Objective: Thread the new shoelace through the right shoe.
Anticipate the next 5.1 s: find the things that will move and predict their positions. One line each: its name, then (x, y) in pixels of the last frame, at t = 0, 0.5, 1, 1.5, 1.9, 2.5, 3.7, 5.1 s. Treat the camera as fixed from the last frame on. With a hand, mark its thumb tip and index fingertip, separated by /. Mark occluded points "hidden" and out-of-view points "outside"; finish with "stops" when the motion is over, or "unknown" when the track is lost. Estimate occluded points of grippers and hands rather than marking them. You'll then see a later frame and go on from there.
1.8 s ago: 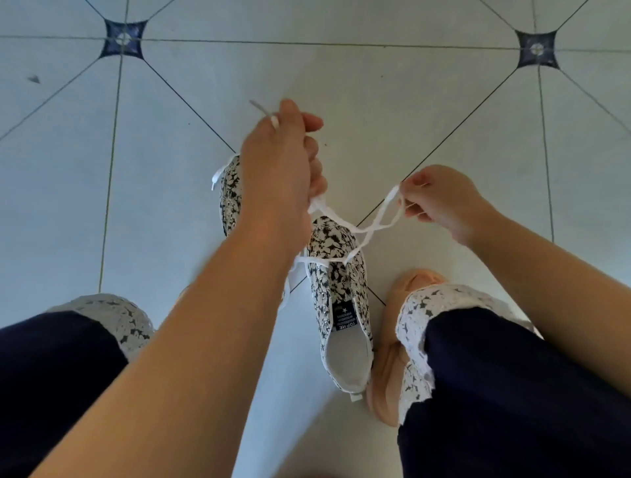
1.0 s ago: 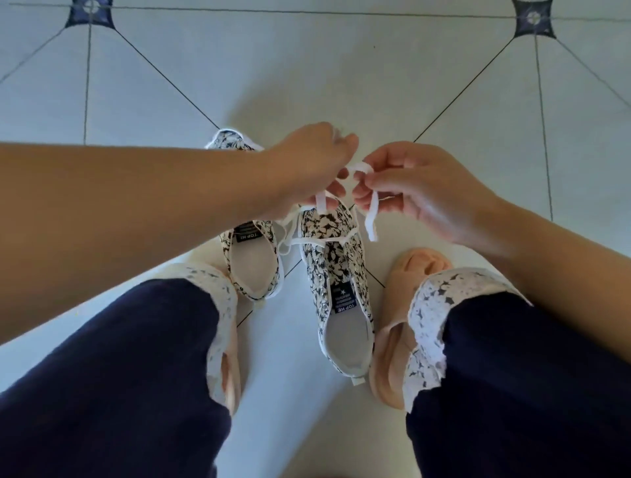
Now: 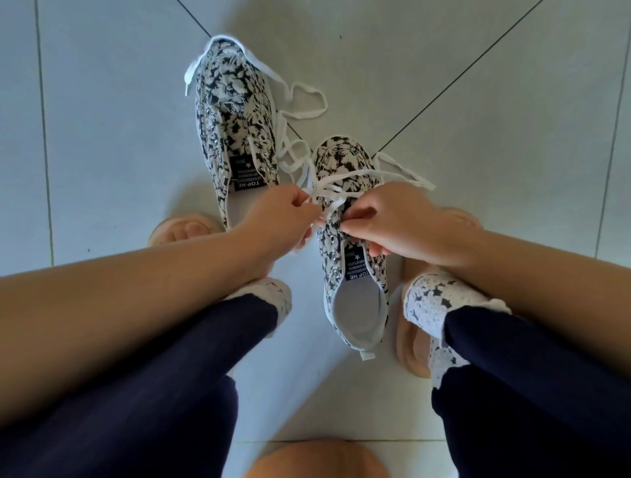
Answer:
white shoelace: (340, 185) (335, 188) (346, 182) (351, 189) (347, 185) (367, 200) (351, 206) (376, 231)
left hand: (317, 206)/(317, 213) (294, 149)/(300, 138) (334, 211)/(326, 194) (339, 214)/(331, 201) (339, 211)/(333, 205) (309, 153)/(328, 166) (322, 182)/(327, 158) (355, 216)/(368, 196)
right hand: (339, 223)/(342, 231) (359, 227)/(355, 222) (346, 226)/(344, 224) (342, 226)/(338, 216) (349, 217)/(340, 225) (426, 123)/(431, 128) (393, 268)/(403, 279) (378, 209)/(377, 209)

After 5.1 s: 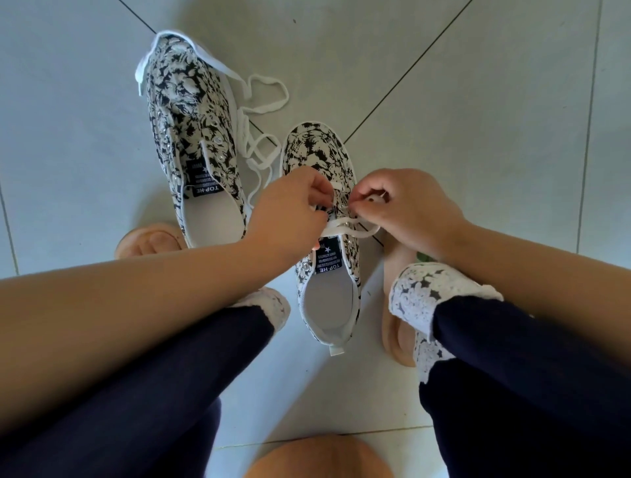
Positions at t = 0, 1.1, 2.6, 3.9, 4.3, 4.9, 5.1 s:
white shoelace: (345, 225) (339, 217) (338, 212) (340, 189) (340, 180) (331, 185) (323, 193)
left hand: (322, 211)/(333, 189) (315, 187)/(325, 170) (313, 218)/(315, 208) (328, 205)/(320, 205) (320, 198)/(315, 203) (293, 229)/(283, 228) (265, 216)/(237, 209)
right hand: (345, 202)/(344, 202) (359, 196)/(358, 194) (360, 240)/(362, 215) (350, 168)/(351, 175) (343, 178)/(347, 181) (354, 177)/(356, 184) (363, 189)/(364, 193)

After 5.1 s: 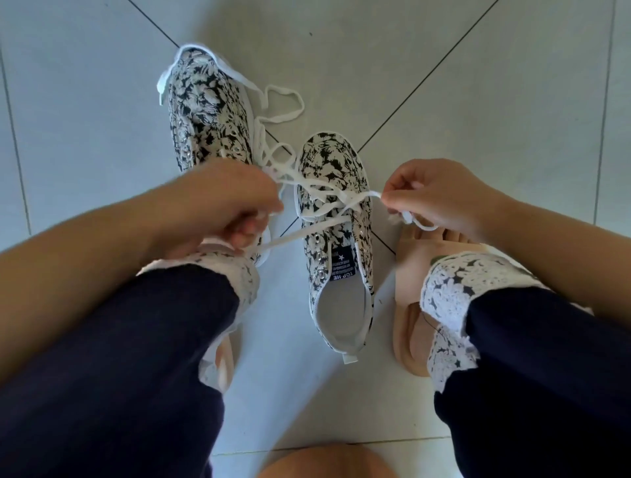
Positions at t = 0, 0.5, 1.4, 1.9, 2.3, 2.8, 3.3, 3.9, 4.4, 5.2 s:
black-and-white floral sneaker: (338, 241) (338, 241) (338, 241) (338, 241) (338, 241) (346, 242) (350, 247) (363, 227) stops
white shoelace: (340, 202) (344, 204) (336, 209) (339, 211) (346, 205) (350, 201) (356, 202) (369, 176) stops
left hand: (285, 225)/(259, 217) (335, 215)/(329, 216) (301, 223)/(299, 233) (307, 216)/(321, 208) (309, 221)/(334, 216) (346, 246)/(349, 224) (363, 232)/(361, 221) (373, 208)/(372, 195) (376, 205)/(373, 188) (362, 190)/(367, 199)
right hand: (378, 198)/(379, 202) (351, 215)/(356, 216) (384, 165)/(385, 178) (393, 210)/(385, 197) (389, 222)/(380, 224) (377, 243)/(373, 234) (372, 215)/(366, 220) (386, 212)/(387, 215) (389, 210)/(386, 214) (367, 200)/(361, 186)

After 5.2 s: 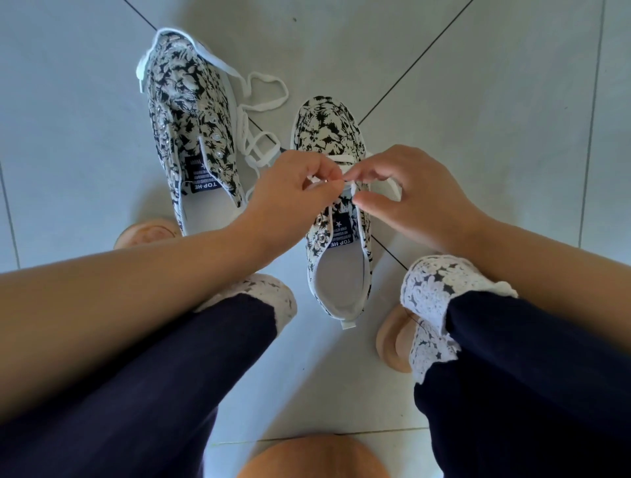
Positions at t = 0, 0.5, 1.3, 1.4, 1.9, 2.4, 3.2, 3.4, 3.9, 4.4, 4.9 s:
black-and-white floral sneaker: (335, 211) (336, 209) (321, 214) stops
white shoelace: (345, 166) (346, 175) (338, 177) (335, 173) (330, 176) (339, 163) (347, 152) (327, 146) (321, 171) (346, 168) (325, 172)
left hand: (341, 178)/(345, 186) (332, 199)/(329, 174) (307, 177)/(310, 183) (314, 169)/(324, 173) (318, 124)/(326, 117) (316, 127)/(323, 112) (346, 189)/(345, 190) (319, 166)/(332, 180) (288, 114)/(315, 121) (329, 193)/(325, 179) (308, 185)/(301, 201)
right hand: (347, 189)/(342, 175) (396, 153)/(395, 178) (366, 166)/(397, 191) (332, 194)/(349, 211) (309, 220)/(296, 181) (306, 204)/(302, 178) (339, 163)/(334, 177) (341, 163)/(329, 164) (311, 209)/(316, 207) (311, 194)/(323, 189) (338, 196)/(334, 193)

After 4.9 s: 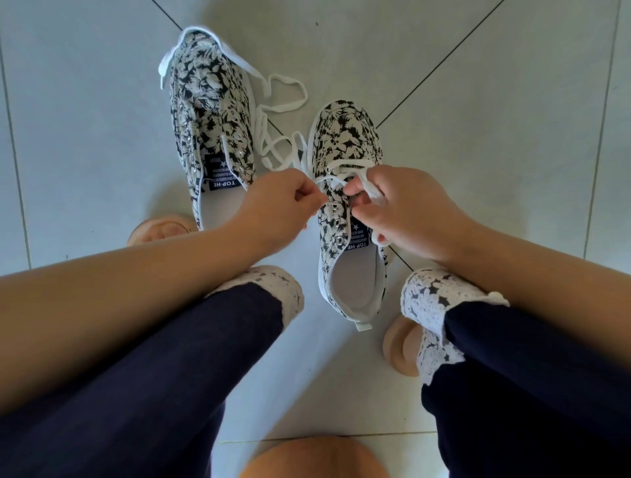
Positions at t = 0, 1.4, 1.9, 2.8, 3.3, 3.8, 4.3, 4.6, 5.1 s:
white shoelace: (345, 175) (374, 170) (357, 179) (345, 188) (348, 178) (350, 187) (350, 187) (334, 190) (321, 184)
left hand: (327, 188)/(320, 202) (356, 200)/(353, 199) (373, 87)/(372, 96) (337, 218)/(316, 209) (354, 158)/(350, 166) (320, 151)/(318, 161) (306, 136)/(299, 123) (331, 211)/(318, 207) (348, 209)/(339, 207)
right hand: (357, 199)/(351, 196) (377, 157)/(376, 129) (342, 194)/(373, 207) (352, 202)/(362, 190) (358, 187)/(382, 200) (406, 146)/(402, 130) (429, 70)/(424, 69) (339, 178)/(334, 176) (324, 203)/(328, 181)

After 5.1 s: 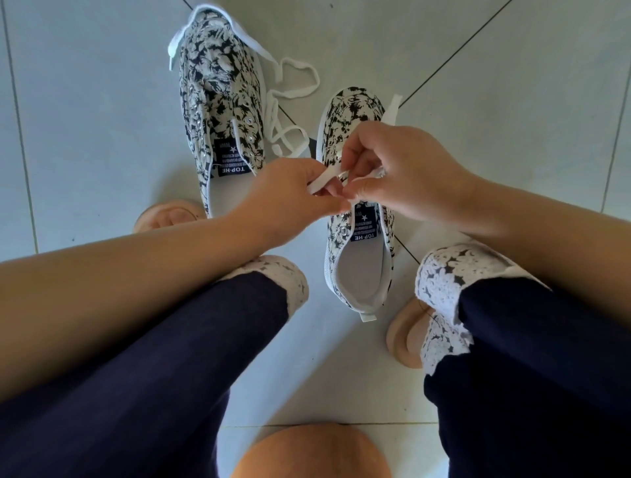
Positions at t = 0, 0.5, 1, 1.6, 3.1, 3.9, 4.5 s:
black-and-white floral sneaker: (358, 207) (354, 205) (349, 202) (348, 214) (345, 197) (344, 195) (350, 197)
white shoelace: (333, 172) (356, 165) (344, 163) (339, 173) (343, 151) (339, 155) (339, 148)
left hand: (359, 199)/(350, 196) (338, 183)/(332, 186) (321, 179)/(318, 181) (333, 220)/(332, 219) (328, 182)/(326, 185) (331, 197)/(319, 196) (341, 189)/(337, 187)
right hand: (336, 192)/(340, 169) (358, 208)/(346, 209) (345, 207)/(342, 200) (341, 215)/(340, 216) (341, 195)/(348, 187) (351, 209)/(344, 189) (361, 185)/(347, 165)

